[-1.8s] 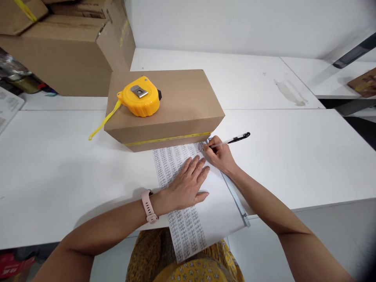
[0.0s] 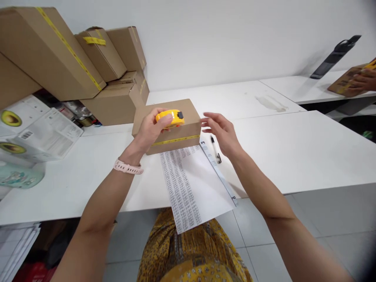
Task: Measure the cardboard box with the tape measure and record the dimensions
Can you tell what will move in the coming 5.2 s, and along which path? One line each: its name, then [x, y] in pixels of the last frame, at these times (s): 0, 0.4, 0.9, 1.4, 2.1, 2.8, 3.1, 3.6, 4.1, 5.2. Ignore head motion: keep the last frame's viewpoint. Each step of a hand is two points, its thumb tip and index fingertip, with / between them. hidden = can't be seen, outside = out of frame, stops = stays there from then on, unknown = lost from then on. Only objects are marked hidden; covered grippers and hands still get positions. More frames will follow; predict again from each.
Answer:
yellow tape measure: [170, 118] [165, 120] [126, 113] [114, 120] [123, 121] [131, 130] [176, 164] [181, 147] [184, 150] [119, 139]
left hand: [172, 117]/[171, 115] [168, 119]/[165, 116] [122, 101]/[129, 107] [112, 110]/[119, 115] [119, 112]/[127, 118] [128, 132]/[137, 132] [168, 157]/[178, 157] [173, 133]/[182, 139] [177, 137]/[184, 141] [114, 132]/[120, 130]
right hand: [209, 120]/[203, 118] [176, 114]/[177, 119] [194, 96]/[203, 99] [189, 108]/[195, 109] [189, 107]/[194, 114] [192, 91]/[195, 100] [168, 95]/[171, 104] [171, 100]/[170, 103] [169, 102]/[169, 107] [182, 96]/[187, 101]

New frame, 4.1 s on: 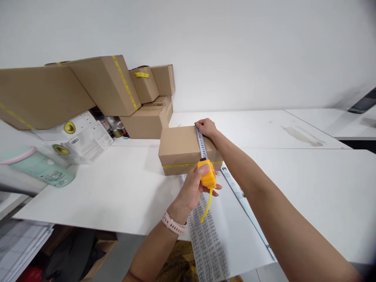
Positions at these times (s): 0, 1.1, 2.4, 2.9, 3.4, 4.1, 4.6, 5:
yellow tape measure: [206, 174] [149, 155] [210, 213] [209, 207] [211, 208] [160, 194] [171, 193] [174, 161]
left hand: [210, 164]/[213, 168] [150, 151]/[152, 147] [221, 217]/[211, 199] [221, 216]/[207, 193] [222, 216]/[211, 194] [167, 195]/[156, 183] [182, 197]/[168, 179] [185, 166]/[174, 147]
right hand: [196, 124]/[195, 128] [214, 123]/[216, 127] [213, 125]/[200, 122] [211, 125]/[199, 122] [213, 125]/[200, 122] [208, 158]/[206, 149] stops

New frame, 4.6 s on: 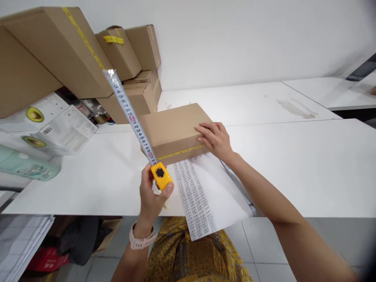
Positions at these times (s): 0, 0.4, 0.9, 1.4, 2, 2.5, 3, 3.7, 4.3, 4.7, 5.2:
yellow tape measure: [162, 176] [162, 145] [169, 119] [177, 114] stops
cardboard box with yellow tape stripe: [175, 134] [177, 131] [177, 133] [178, 132] [181, 127] stops
black and white pen: [230, 158] [230, 158] [230, 158] [230, 158] [230, 158] [232, 154] [240, 143] [227, 143] stops
left hand: [171, 180]/[156, 163] [172, 149]/[158, 129] [174, 122]/[172, 109] [166, 153]/[143, 128] [172, 143]/[158, 125] [223, 183]/[218, 161] [224, 180]/[219, 162] stops
right hand: [198, 137]/[194, 128] [197, 137]/[195, 128] [197, 137]/[194, 127] [221, 169]/[220, 162] [223, 169]/[219, 163] [230, 150]/[228, 144] [236, 139]/[238, 146] [210, 147]/[215, 149] [211, 147]/[218, 151] stops

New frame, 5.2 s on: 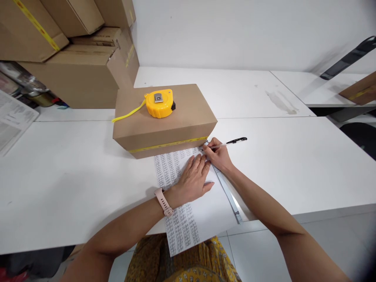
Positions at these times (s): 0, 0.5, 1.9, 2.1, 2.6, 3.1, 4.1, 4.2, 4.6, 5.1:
black and white pen: [224, 144] [224, 144] [226, 143] [225, 143] [226, 142] [226, 143] [226, 143] [228, 142] [232, 152] [222, 152]
right hand: [203, 146]/[210, 150] [202, 147]/[209, 150] [204, 145]/[211, 149] [204, 145]/[211, 149] [204, 146]/[211, 149] [204, 146]/[211, 149] [206, 145]/[212, 149] [206, 145]/[212, 149] [223, 139]/[221, 138] [227, 141]/[221, 132]

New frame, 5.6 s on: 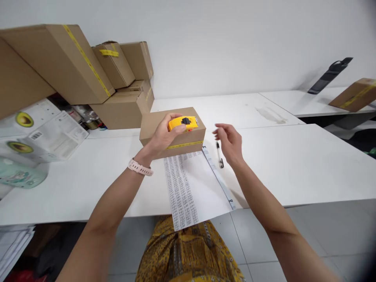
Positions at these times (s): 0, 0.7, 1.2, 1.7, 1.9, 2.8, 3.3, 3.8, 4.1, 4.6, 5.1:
yellow tape measure: [183, 124] [137, 118] [129, 125] [130, 125] [130, 124] [185, 168] [190, 166] [137, 163] [133, 151] [172, 177] [181, 194]
left hand: [186, 124]/[183, 117] [139, 118]/[136, 113] [129, 120]/[127, 122] [131, 119]/[130, 122] [131, 120]/[130, 122] [177, 159]/[186, 159] [182, 147]/[189, 154] [141, 157]/[136, 154] [132, 142]/[133, 140] [175, 170]/[172, 163] [183, 188]/[182, 180]
right hand: [219, 127]/[214, 127] [197, 97]/[200, 107] [194, 115]/[196, 122] [193, 115]/[194, 124] [193, 115]/[195, 123] [172, 102]/[176, 110] [171, 109]/[175, 113] [204, 106]/[202, 111] [194, 119]/[194, 112] [191, 102]/[188, 107] [190, 107]/[177, 102]

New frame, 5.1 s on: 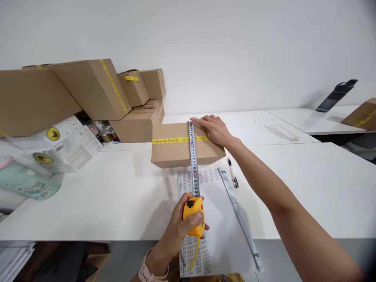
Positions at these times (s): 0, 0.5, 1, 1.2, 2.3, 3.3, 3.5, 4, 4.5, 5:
yellow tape measure: [194, 216] [198, 216] [195, 229] [195, 228] [209, 241] [180, 134] stops
cardboard box with yellow tape stripe: [187, 144] [188, 145] [188, 151] [187, 158] [189, 144] stops
black and white pen: [233, 172] [233, 172] [233, 172] [233, 172] [233, 172] [232, 170] [236, 167] [261, 167] [234, 184] [229, 186]
left hand: [203, 211]/[198, 201] [207, 213]/[202, 201] [208, 237]/[197, 211] [204, 237]/[194, 210] [216, 266]/[212, 224] [183, 142]/[181, 125] [184, 140]/[182, 127] [200, 249]/[206, 205] [209, 228]/[214, 199] [210, 224]/[214, 198]
right hand: [204, 126]/[191, 120] [200, 125]/[189, 122] [200, 135]/[202, 127] [204, 151]/[207, 140] [285, 147]/[282, 136] [231, 174]/[235, 169] [237, 176]/[236, 169] [255, 167]/[258, 167] [220, 174]/[220, 181] [207, 176]/[212, 179]

